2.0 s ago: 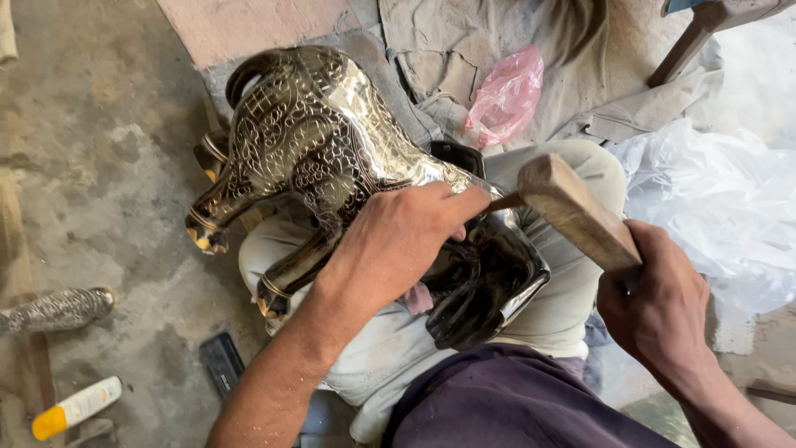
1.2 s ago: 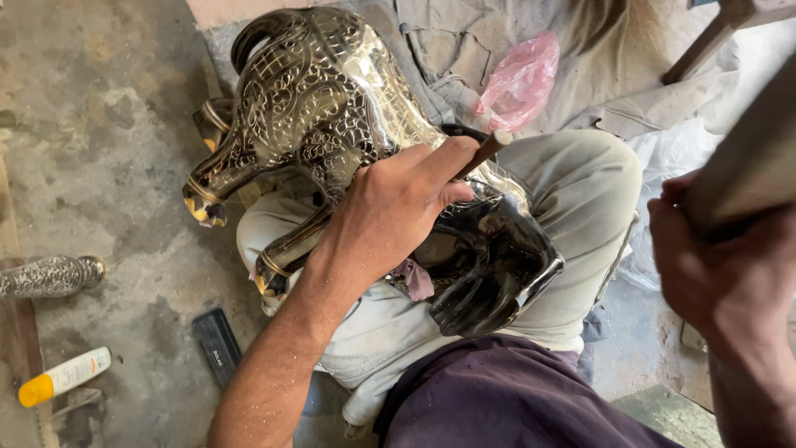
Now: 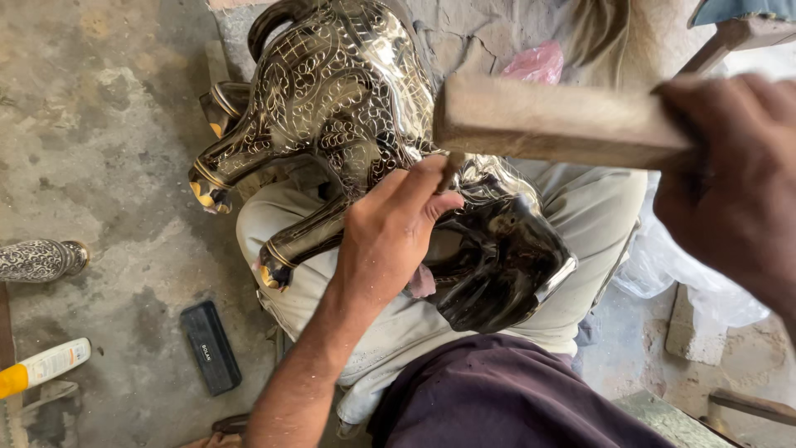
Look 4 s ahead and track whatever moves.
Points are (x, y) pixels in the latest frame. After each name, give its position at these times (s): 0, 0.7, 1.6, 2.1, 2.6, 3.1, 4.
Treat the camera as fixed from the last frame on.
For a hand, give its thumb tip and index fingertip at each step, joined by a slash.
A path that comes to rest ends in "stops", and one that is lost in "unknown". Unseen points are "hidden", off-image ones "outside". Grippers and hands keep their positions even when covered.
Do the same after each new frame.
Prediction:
wooden block mallet: (597, 128) (503, 113) (635, 219) (620, 191) (623, 199) (611, 146) (581, 71)
thin metal engraving chisel: (448, 177) (395, 216) (520, 198) (496, 173) (487, 169) (469, 183) (394, 194)
left hand: (463, 195)/(458, 157) (433, 208)/(411, 216) (468, 203)/(511, 181) (481, 196)/(503, 155) (477, 193)/(489, 161) (450, 193)/(461, 158) (436, 185)/(414, 194)
right hand: (666, 154)/(676, 95) (584, 93)/(564, 62) (652, 231)/(681, 209) (662, 230)/(667, 192) (650, 220)/(651, 189) (662, 163)/(664, 123) (564, 44)/(552, 25)

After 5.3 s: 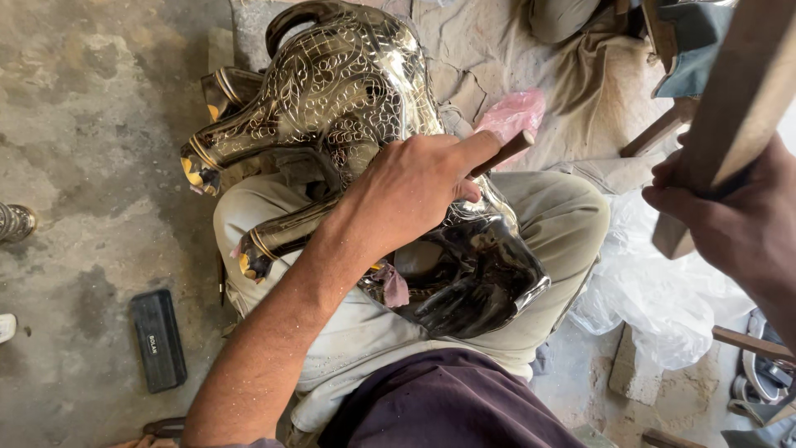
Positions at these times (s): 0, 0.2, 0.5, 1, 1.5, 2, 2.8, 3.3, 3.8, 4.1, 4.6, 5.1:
wooden block mallet: (728, 112) (649, 128) (541, 123) (629, 173) (611, 228) (621, 161) (457, 188) (603, 123) (594, 221) (690, 231) (603, 260) (660, 150)
thin metal engraving chisel: (498, 157) (494, 158) (432, 166) (462, 159) (532, 188) (396, 177) (433, 169) (455, 164) (510, 172) (512, 189) (501, 174) (459, 167)
left hand: (484, 180)/(495, 147) (465, 165)/(497, 146) (454, 181)/(437, 169) (470, 187)/(467, 154) (492, 178)/(502, 177) (423, 184)/(402, 169) (419, 198)/(394, 211) (464, 190)/(459, 154) (483, 194)/(501, 157) (470, 187)/(494, 176) (482, 197)/(501, 160) (459, 184)/(459, 159)
right hand: (647, 188)/(687, 148) (647, 154)/(672, 133) (626, 134)/(610, 108) (622, 217)/(662, 196) (566, 285)/(596, 282) (574, 254)/(611, 211) (530, 173)/(467, 108) (649, 193)/(657, 126) (593, 283)/(619, 234) (607, 269)/(668, 247) (620, 277)/(617, 245) (626, 200)/(656, 162)

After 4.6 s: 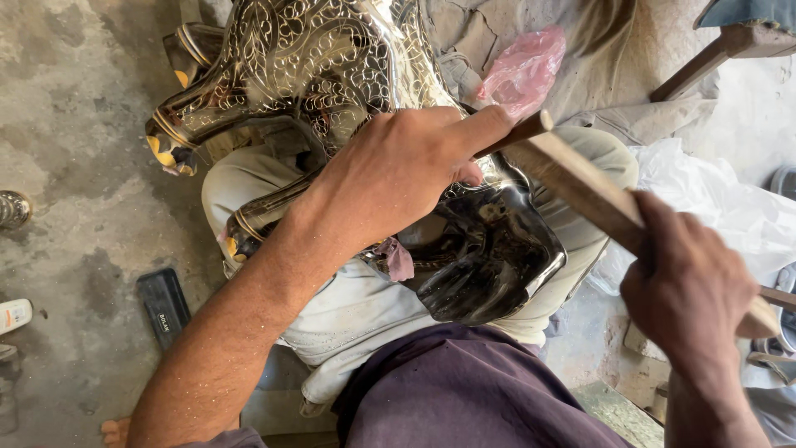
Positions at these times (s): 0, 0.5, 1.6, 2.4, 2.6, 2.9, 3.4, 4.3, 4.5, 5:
wooden block mallet: (628, 224) (710, 97) (640, 52) (572, 121) (626, 117) (686, 112) (572, 145) (569, 233) (583, 239) (637, 197)
thin metal engraving chisel: (510, 137) (460, 131) (439, 135) (301, 201) (375, 164) (451, 162) (427, 178) (529, 190) (526, 192) (511, 168)
left hand: (488, 166)/(510, 120) (462, 151)/(461, 121) (454, 168)/(446, 121) (338, 198)/(309, 185) (411, 181)/(386, 150) (463, 186)/(457, 143) (448, 191)/(432, 168) (489, 187)/(515, 179) (483, 186)/(503, 181) (476, 186)/(506, 156)
right hand: (646, 242)/(645, 207) (661, 159)/(704, 113) (656, 104)/(661, 47) (635, 161)/(635, 112) (611, 189)/(641, 150) (641, 186)/(690, 162) (654, 160)/(667, 112) (583, 266)/(601, 255) (572, 267)/(595, 261) (606, 244)/(637, 239)

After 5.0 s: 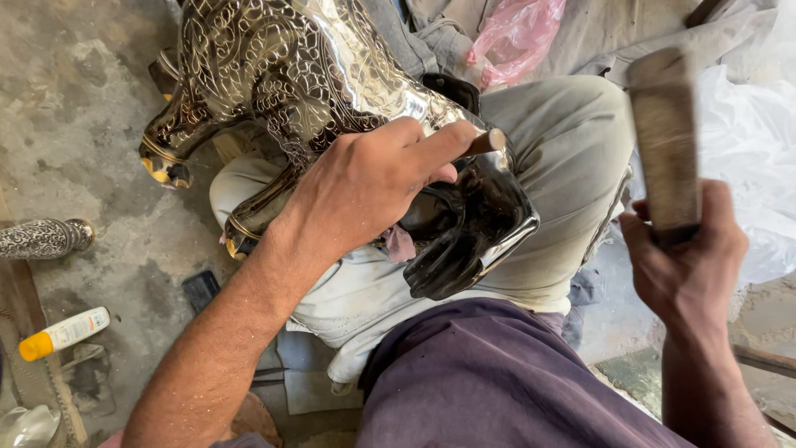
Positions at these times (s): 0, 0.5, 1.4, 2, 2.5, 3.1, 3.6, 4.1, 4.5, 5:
wooden block mallet: (665, 149) (578, 138) (526, 118) (659, 159) (576, 198) (650, 160) (623, 166) (521, 182) (574, 190) (622, 198)
thin metal engraving chisel: (479, 146) (455, 148) (458, 165) (460, 177) (497, 167) (497, 164) (469, 159) (419, 182) (381, 200) (498, 184)
left hand: (445, 170)/(469, 134) (437, 162)/(456, 134) (403, 187)/(392, 183) (442, 184)/(460, 156) (449, 164)/(472, 158) (455, 173)/(474, 148) (436, 171)/(452, 156) (391, 201)/(386, 190) (408, 196)/(387, 181) (440, 174)/(454, 168)
right hand: (628, 209)/(668, 200) (642, 169)/(650, 157) (665, 125)/(654, 81) (647, 169)/(676, 153) (613, 241)/(618, 220) (606, 216)/(632, 204) (619, 176)/(647, 166) (651, 177)/(632, 126) (676, 171)/(672, 142) (605, 216)/(632, 216)

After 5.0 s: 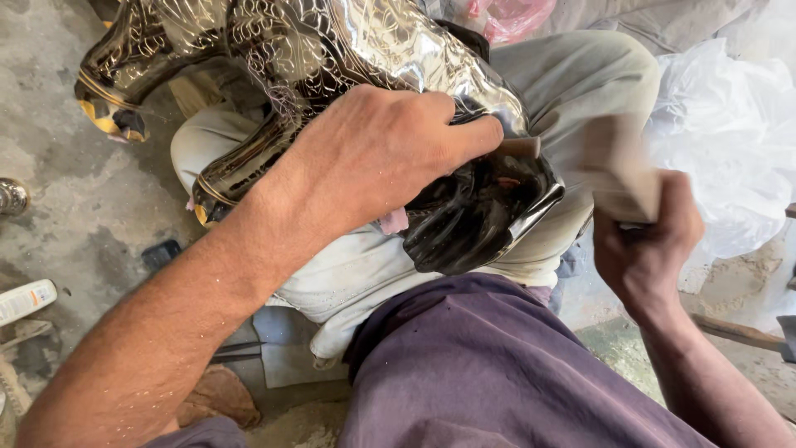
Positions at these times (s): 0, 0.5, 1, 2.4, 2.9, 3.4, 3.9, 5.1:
wooden block mallet: (622, 172) (611, 153) (720, 171) (626, 85) (538, 135) (619, 144) (675, 115) (761, 103)
thin metal engraving chisel: (512, 148) (476, 122) (504, 137) (353, 152) (406, 153) (464, 153) (489, 128) (482, 124)
left hand: (447, 136)/(466, 128) (457, 153)/(469, 111) (447, 151)/(478, 115) (390, 154)/(360, 146) (390, 168)/(378, 151) (420, 148)/(462, 127) (443, 138)/(476, 116) (432, 136)/(455, 118)
right hand: (603, 191)/(631, 190) (653, 181)/(659, 165) (643, 181)/(680, 159) (669, 137)/(711, 104) (649, 107)/(657, 72) (676, 135)/(686, 118) (651, 176)/(697, 158) (636, 143)/(682, 136)

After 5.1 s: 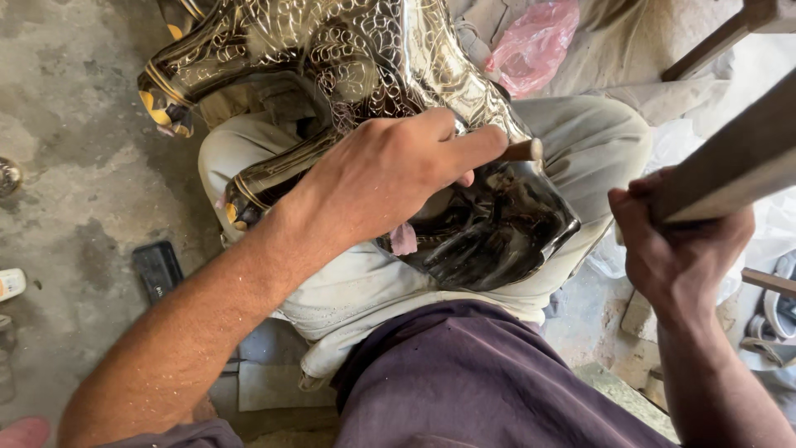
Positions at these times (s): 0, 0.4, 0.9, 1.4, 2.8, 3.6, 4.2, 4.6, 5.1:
wooden block mallet: (728, 168) (754, 71) (500, 205) (468, 249) (614, 198) (692, 167) (717, 156) (613, 89) (659, 54)
thin metal engraving chisel: (512, 152) (434, 153) (404, 181) (381, 203) (524, 191) (517, 157) (504, 137) (432, 147) (460, 122)
left hand: (465, 158)/(490, 144) (444, 175)/(432, 140) (421, 196)/(410, 178) (417, 181)/(408, 176) (461, 166)/(478, 165) (466, 163)/(497, 137) (457, 144)/(485, 128) (435, 173)/(430, 138) (448, 154)/(464, 122)
right hand: (627, 191)/(666, 189) (680, 142)/(692, 141) (643, 166)/(651, 94) (623, 214)/(643, 166) (620, 214)/(637, 218) (637, 214)/(668, 209) (633, 180)/(677, 163) (657, 131)/(680, 117) (651, 149)/(705, 108)

